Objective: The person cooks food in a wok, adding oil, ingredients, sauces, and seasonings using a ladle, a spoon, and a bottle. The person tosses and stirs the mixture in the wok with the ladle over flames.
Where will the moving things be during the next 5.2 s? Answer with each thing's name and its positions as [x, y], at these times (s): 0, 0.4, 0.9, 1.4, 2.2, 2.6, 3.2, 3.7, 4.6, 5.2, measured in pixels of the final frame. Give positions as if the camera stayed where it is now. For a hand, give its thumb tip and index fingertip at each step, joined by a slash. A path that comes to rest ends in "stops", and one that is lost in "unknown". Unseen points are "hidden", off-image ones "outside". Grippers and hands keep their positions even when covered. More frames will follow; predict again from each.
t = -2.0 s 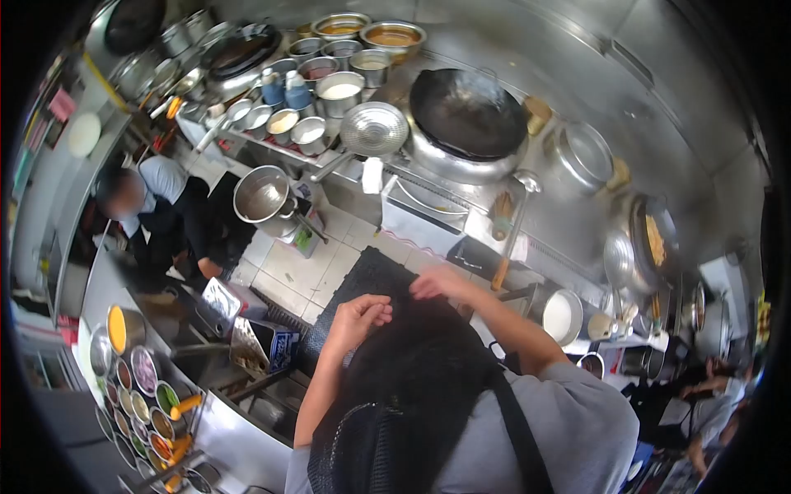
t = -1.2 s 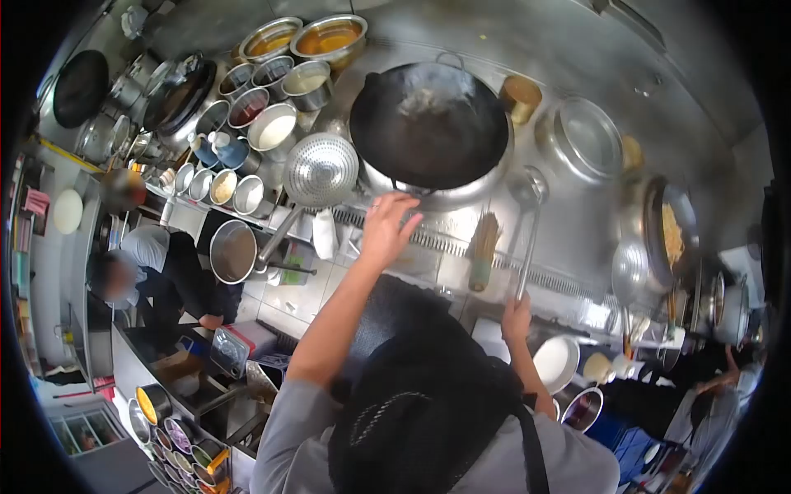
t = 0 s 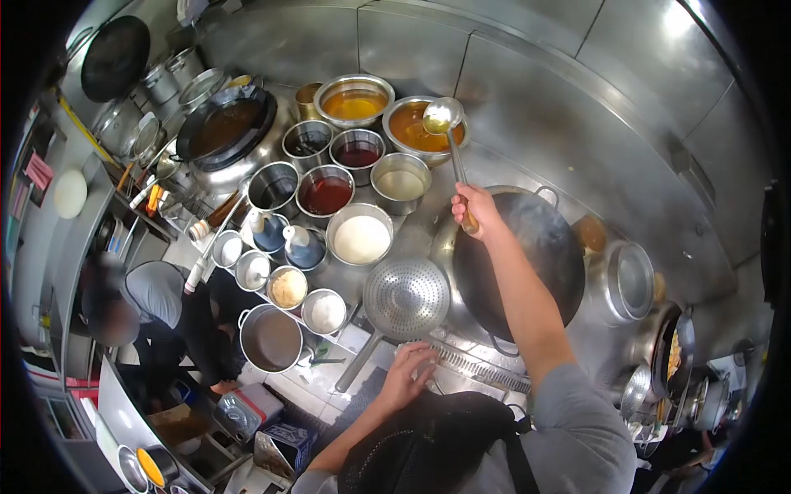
long-handled steel ladle: [454, 154] [487, 166] [593, 296] [574, 367] [566, 353] [588, 354] [612, 361] [609, 363] [550, 364] [546, 372]
left hand: [433, 368]/[436, 353] [453, 376]/[458, 361] [528, 383]/[536, 371] [513, 399]/[520, 385] [512, 431]/[520, 416] [516, 379]/[523, 358] [518, 383]/[530, 360] [523, 400]/[534, 379] [441, 478]/[439, 472] outside
right hand: [458, 184]/[459, 190] [485, 203]/[484, 207] [578, 323]/[574, 326] [581, 392]/[572, 389] [546, 387]/[558, 369] [553, 390]/[564, 371] [585, 400]/[591, 379] [583, 403]/[594, 382] [542, 380]/[543, 361] [518, 395]/[518, 373]

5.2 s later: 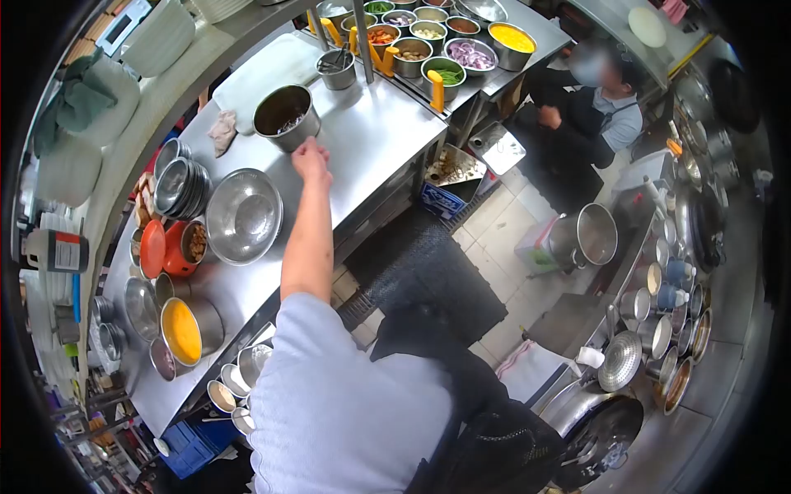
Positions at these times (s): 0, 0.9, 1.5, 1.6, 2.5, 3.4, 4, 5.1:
steel pot of dark sauce: [287, 119] [312, 115] [322, 103] stops
left hand: [311, 135]/[311, 142] [315, 141]/[308, 141] [324, 126]/[317, 129] [323, 124]/[316, 126] [490, 235]/[483, 243] [472, 266]/[471, 263] [462, 245]/[458, 246] [413, 272]/[412, 273]
right hand: [564, 445]/[575, 443] [546, 449]/[560, 449] [536, 457]/[551, 457] [535, 459]/[549, 460] [550, 464]/[562, 474] [559, 461]/[559, 466] [541, 482]/[554, 483] [560, 470]/[560, 470]

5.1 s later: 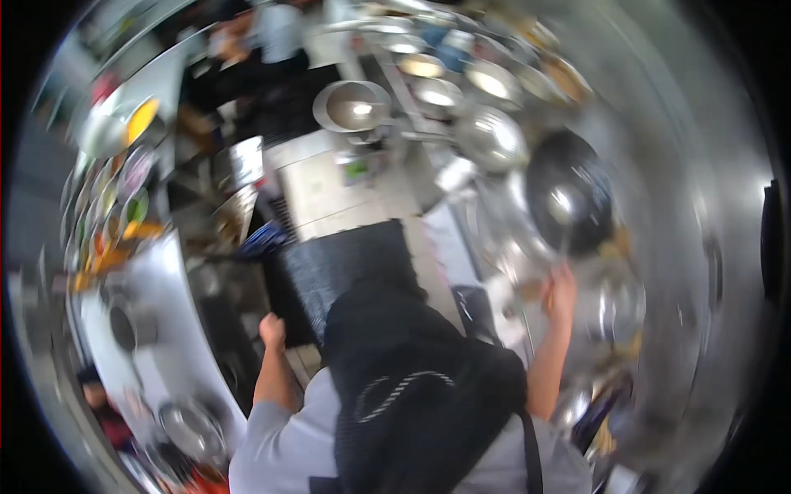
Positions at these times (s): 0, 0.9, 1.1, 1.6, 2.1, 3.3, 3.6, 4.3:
long-handled steel ladle: [565, 235] [569, 234] [577, 222] [576, 224] [571, 229] [557, 217] [559, 243] [561, 218]
left hand: [280, 321]/[280, 321] [308, 278]/[306, 284] [311, 274]/[310, 275] [316, 273]/[319, 275] [307, 282]/[307, 278] [310, 272]/[300, 266] [311, 290]/[304, 284] [204, 309]/[205, 308]
right hand: [557, 268]/[561, 263] [555, 264]/[560, 258] [554, 255]/[569, 246] [555, 252]/[566, 245] [549, 263]/[566, 250] [571, 241]/[561, 236] [547, 261]/[556, 255] [553, 249]/[555, 245]

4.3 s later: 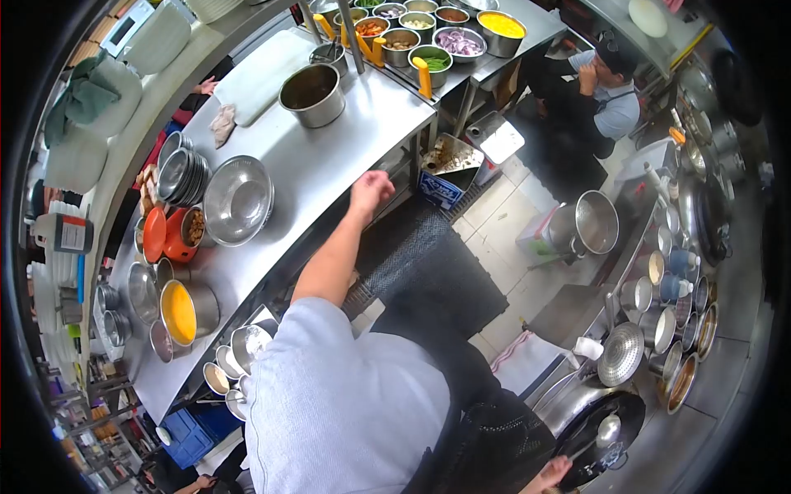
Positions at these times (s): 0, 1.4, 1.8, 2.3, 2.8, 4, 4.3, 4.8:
long-handled steel ladle: [586, 447] [583, 451] [586, 451] [588, 452] [589, 455] [580, 454] [576, 462] [577, 461]
left hand: [387, 178]/[386, 177] [400, 194]/[400, 196] [445, 270]/[442, 269] [468, 263]/[472, 256] [469, 270]/[473, 265] [461, 279]/[463, 279] [460, 281]/[463, 282] [470, 286]/[471, 288]
right hand: [560, 455]/[562, 454] [566, 471]/[559, 467] [562, 464]/[561, 464] [565, 463]/[565, 458] [568, 473]/[565, 471] [551, 454]/[560, 461] [544, 455]/[557, 464] [544, 454]/[556, 461]

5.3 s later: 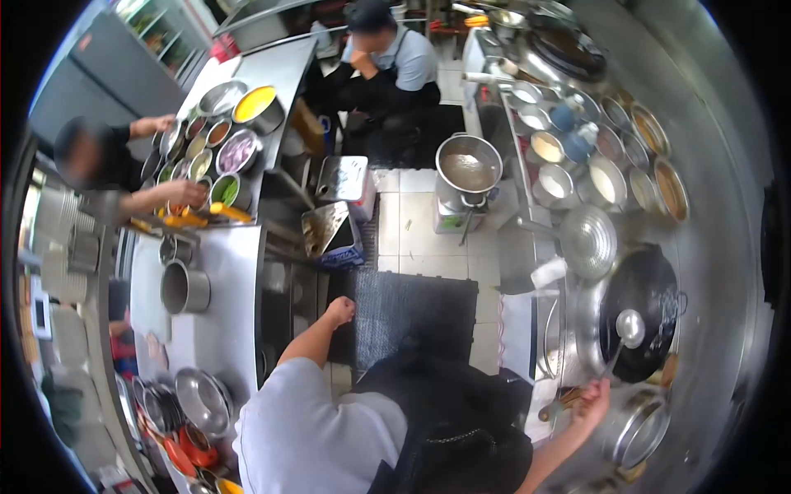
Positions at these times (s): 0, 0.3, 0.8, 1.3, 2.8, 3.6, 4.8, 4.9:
long-handled steel ladle: [617, 356] [618, 359] [619, 369] [624, 365] [634, 345] [616, 365] [624, 371] [625, 367]
small shallow steel bowl: [169, 136] [169, 136] [169, 136] [169, 136] [169, 136] [169, 136] [291, 271] [378, 263]
left hand: [354, 307]/[356, 312] [379, 315]/[381, 320] [384, 306]/[386, 307] [398, 335]/[401, 335] [383, 331]/[385, 330] [349, 292]/[349, 295] [293, 302]/[286, 293] [378, 300]/[374, 281]
right hand: [602, 378]/[602, 373] [612, 370]/[607, 372] [609, 378]/[603, 382] [620, 380]/[616, 385] [614, 374]/[620, 368] [613, 385]/[611, 387] [597, 384]/[611, 380] [600, 389]/[610, 383]

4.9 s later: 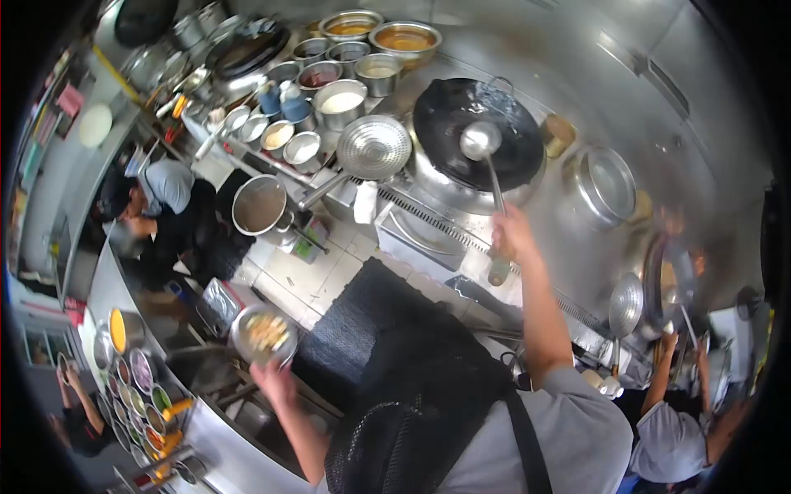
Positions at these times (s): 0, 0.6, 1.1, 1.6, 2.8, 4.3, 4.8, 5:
long-handled steel ladle: [493, 179] [553, 196] [560, 175] [529, 212] [533, 180] [513, 186] [518, 180] [496, 142]
small shallow steel bowl: [265, 336] [468, 126] [493, 118] [397, 116] [213, 427] hidden hidden hidden
left hand: [275, 359]/[262, 351] [449, 134]/[451, 128] [472, 118]/[475, 113] [388, 133]/[382, 125] [229, 411]/[230, 419] [332, 257]/[330, 259] [311, 275]/[311, 277] [320, 280]/[321, 283]
right hand: [495, 216]/[502, 201] [585, 267]/[575, 232] [599, 259]/[589, 222] [566, 285]/[559, 251] [558, 238]/[554, 208] [536, 251]/[536, 231] [532, 247]/[538, 219] [495, 184]/[509, 161]

